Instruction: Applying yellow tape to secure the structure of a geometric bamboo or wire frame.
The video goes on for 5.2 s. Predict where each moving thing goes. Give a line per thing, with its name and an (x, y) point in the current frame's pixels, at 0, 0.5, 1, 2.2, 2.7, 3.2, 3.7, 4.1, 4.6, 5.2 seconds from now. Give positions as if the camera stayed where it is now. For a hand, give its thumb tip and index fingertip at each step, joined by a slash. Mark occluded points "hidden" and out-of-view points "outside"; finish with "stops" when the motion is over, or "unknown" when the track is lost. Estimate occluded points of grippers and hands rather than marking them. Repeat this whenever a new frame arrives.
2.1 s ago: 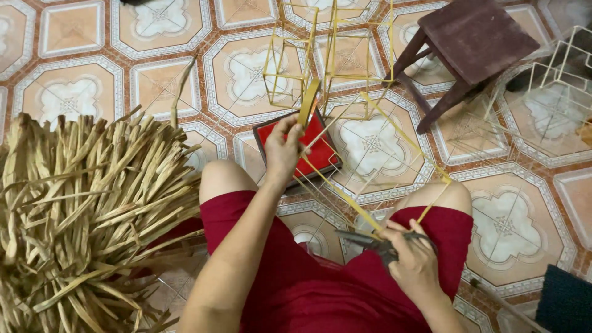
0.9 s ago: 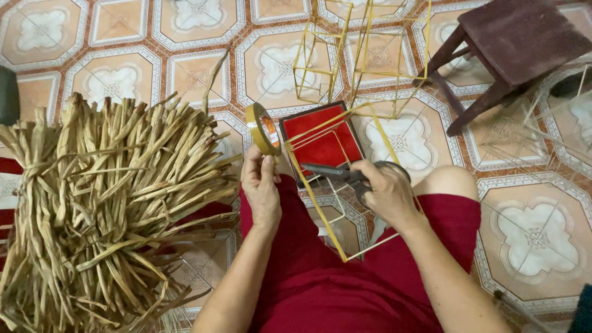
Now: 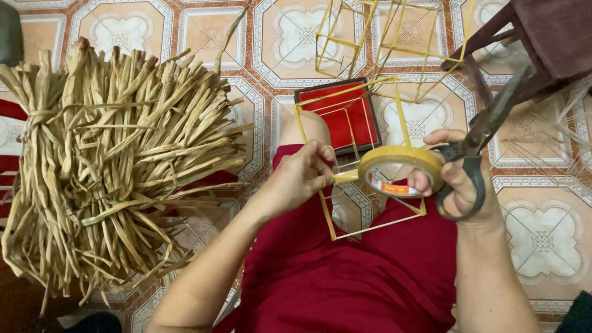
roll of yellow tape: (401, 171) (392, 165) (444, 150) (426, 144) (430, 140) (433, 136) (448, 133) (453, 126) (370, 41) (293, 94)
dark-handled scissors: (474, 148) (451, 146) (492, 122) (451, 128) (459, 126) (488, 206) (439, 198) (438, 187) (418, 136) (442, 90)
box-shaped wire frame with yellow tape: (359, 157) (359, 157) (355, 154) (357, 153) (353, 153) (353, 153) (353, 153) (353, 153) (352, 156) (370, 116)
left hand: (329, 177)/(329, 163) (330, 158)/(325, 151) (335, 164)/(331, 160) (375, 166)/(392, 136) (421, 134)/(429, 111) (401, 142)/(418, 137) (414, 144)/(427, 136) (426, 142)/(433, 133) (368, 90)/(369, 73) (298, 131)/(296, 122)
right hand: (447, 173)/(426, 142) (423, 154)/(416, 138) (460, 140)/(449, 118) (430, 142)/(436, 125) (432, 143)/(447, 119) (461, 200)/(464, 178) (420, 202)/(414, 201) (423, 188)/(415, 194) (402, 144)/(407, 138) (418, 98)/(424, 88)

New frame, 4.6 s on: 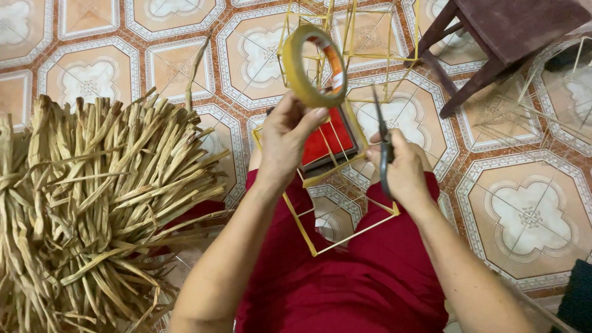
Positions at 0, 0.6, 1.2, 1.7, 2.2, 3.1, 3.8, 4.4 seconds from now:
roll of yellow tape: (314, 67) (252, 126) (343, 212) (367, 210) (372, 200) (417, 164) (410, 158) (427, 172)
dark-handled scissors: (384, 143) (400, 95) (427, 168) (425, 200) (426, 190) (435, 150) (426, 168) (447, 169)
box-shaped wire frame with yellow tape: (326, 171) (338, 128) (324, 127) (324, 127) (330, 123) (327, 129) stops
left hand: (323, 112)/(321, 95) (263, 160)/(260, 152) (317, 257)/(325, 243) (292, 208)/(290, 197) (307, 201)/(306, 191) (318, 206)/(328, 194) (383, 188)/(378, 180) (413, 170)/(406, 161)
right hand: (370, 152)/(374, 146) (379, 105)/(383, 95) (407, 185)/(392, 157) (397, 220)/(390, 198) (401, 205)/(394, 186) (419, 164)/(429, 149) (408, 171)/(428, 155) (424, 177)/(446, 161)

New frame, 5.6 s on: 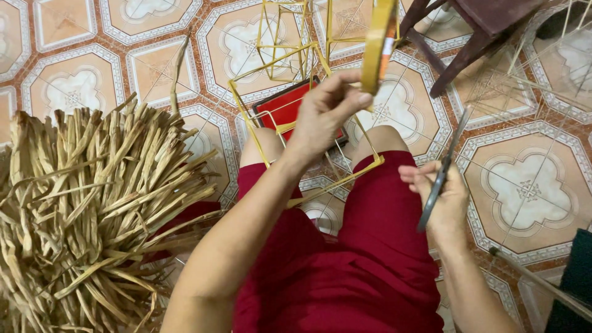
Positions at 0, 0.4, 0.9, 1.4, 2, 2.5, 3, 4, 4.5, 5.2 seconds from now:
roll of yellow tape: (380, 44) (221, 116) (255, 145) (268, 141) (266, 152) (230, 144) (256, 136) (340, 146) (431, 152) (416, 146)
dark-handled scissors: (443, 172) (398, 167) (406, 84) (485, 27) (407, 191) (413, 115) (454, 114) (395, 138) (492, 126) (428, 137)
box-shaped wire frame with yellow tape: (305, 125) (299, 127) (323, 134) (360, 132) (323, 131) (338, 144) (328, 146) stops
left hand: (370, 102)/(377, 84) (235, 157)/(231, 144) (267, 166)/(263, 158) (276, 168)/(274, 160) (274, 165)/(274, 161) (239, 158)/(237, 152) (257, 177)/(251, 160) (282, 138)/(280, 131) (285, 131)/(283, 124) (305, 136)/(314, 116)
right hand: (420, 173)/(419, 168) (375, 168)/(379, 158) (377, 87)/(381, 95) outside (389, 193)/(382, 178) (391, 123)/(384, 112) (419, 122)/(424, 104) (363, 149)/(360, 130) (452, 141)/(450, 121) (402, 151)/(415, 126)

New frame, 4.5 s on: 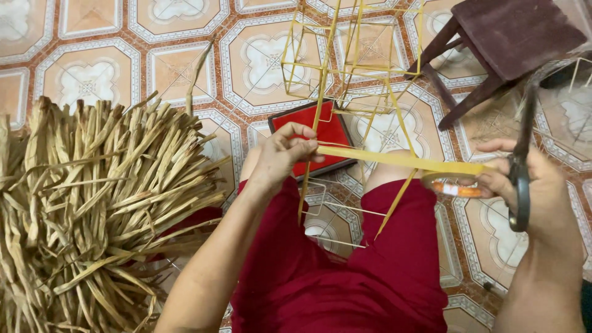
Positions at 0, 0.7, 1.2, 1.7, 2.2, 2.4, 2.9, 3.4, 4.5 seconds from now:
roll of yellow tape: (457, 179) (440, 172) (429, 171) (438, 177) (439, 174) (455, 178) (460, 173) (465, 176) (232, 130)
dark-handled scissors: (521, 162) (453, 165) (446, 168) (463, 180) (501, 233) (431, 249) (427, 239) (423, 223) (408, 169)
box-shaped wire frame with yellow tape: (352, 157) (352, 157) (352, 157) (352, 157) (352, 157) (352, 157) (352, 157) (352, 157) (340, 163)
left hand: (314, 143)/(313, 136) (340, 151)/(352, 133) (386, 171)/(386, 162) (408, 169)/(395, 145) (420, 178)/(428, 171) (420, 177)/(435, 171) (425, 173)/(441, 169) (429, 180)/(445, 172) (242, 158)/(236, 146)
right hand: (480, 172)/(478, 153) (425, 175)/(441, 153) (419, 174)/(440, 155) (433, 182)/(451, 164) (463, 228)/(482, 207) (419, 257)/(405, 243) (412, 241)/(399, 236) (409, 222)/(395, 221) (387, 168)/(401, 141)

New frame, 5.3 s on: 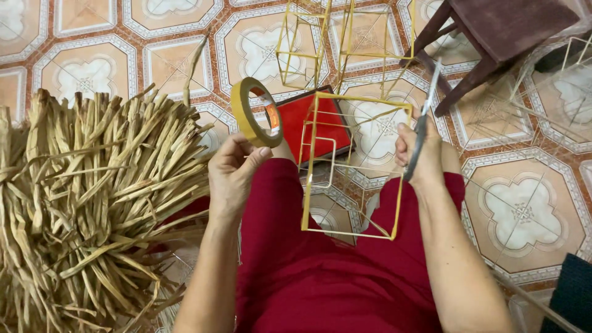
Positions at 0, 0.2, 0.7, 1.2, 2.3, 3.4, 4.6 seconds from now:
roll of yellow tape: (256, 112) (276, 122) (401, 187) (389, 186) (421, 147) (404, 145) (416, 128)
dark-handled scissors: (422, 122) (440, 131) (477, 176) (449, 183) (456, 126) (426, 133) (401, 187)
box-shaped wire frame with yellow tape: (354, 162) (362, 166) (360, 164) (360, 164) (326, 149) stops
left hand: (266, 151)/(260, 140) (280, 165)/(276, 150) (339, 179)/(356, 162) (338, 147)/(333, 146) (303, 150)/(299, 149) (380, 133)/(381, 115) (389, 143)/(399, 135)
right hand: (401, 128)/(411, 107) (418, 134)/(428, 115) (443, 196)/(441, 154) (418, 187)/(421, 163) (428, 138)/(432, 111) (404, 149)/(423, 121) (389, 185)/(378, 193)

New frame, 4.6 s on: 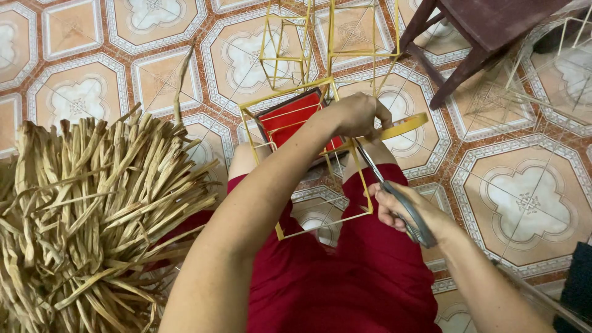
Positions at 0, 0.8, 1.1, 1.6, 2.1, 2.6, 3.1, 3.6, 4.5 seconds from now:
roll of yellow tape: (402, 127) (314, 56) (265, 145) (354, 245) (350, 226) (398, 210) (412, 192) (424, 178) (416, 181)
dark-handled scissors: (390, 190) (382, 133) (390, 144) (402, 234) (384, 221) (437, 206) (403, 183) (393, 184) (411, 189)
box-shaped wire frame with yellow tape: (307, 157) (305, 161) (294, 155) (294, 155) (303, 145) (298, 145) (307, 150) stops
left hand: (375, 144)/(386, 135) (325, 103)/(324, 84) (268, 186)/(272, 169) (288, 246)/(292, 226) (281, 217)/(274, 211) (286, 224)/(277, 216) (287, 228)/(271, 216) (316, 231)/(324, 220) (387, 194)/(376, 174)
right hand: (377, 190)/(368, 196) (369, 139)/(370, 133) (373, 147)/(371, 142) (385, 260)/(367, 227) (362, 234)/(353, 208) (414, 222)/(402, 197) (395, 194)/(395, 173) (396, 187)/(399, 169) (396, 197)/(418, 174)

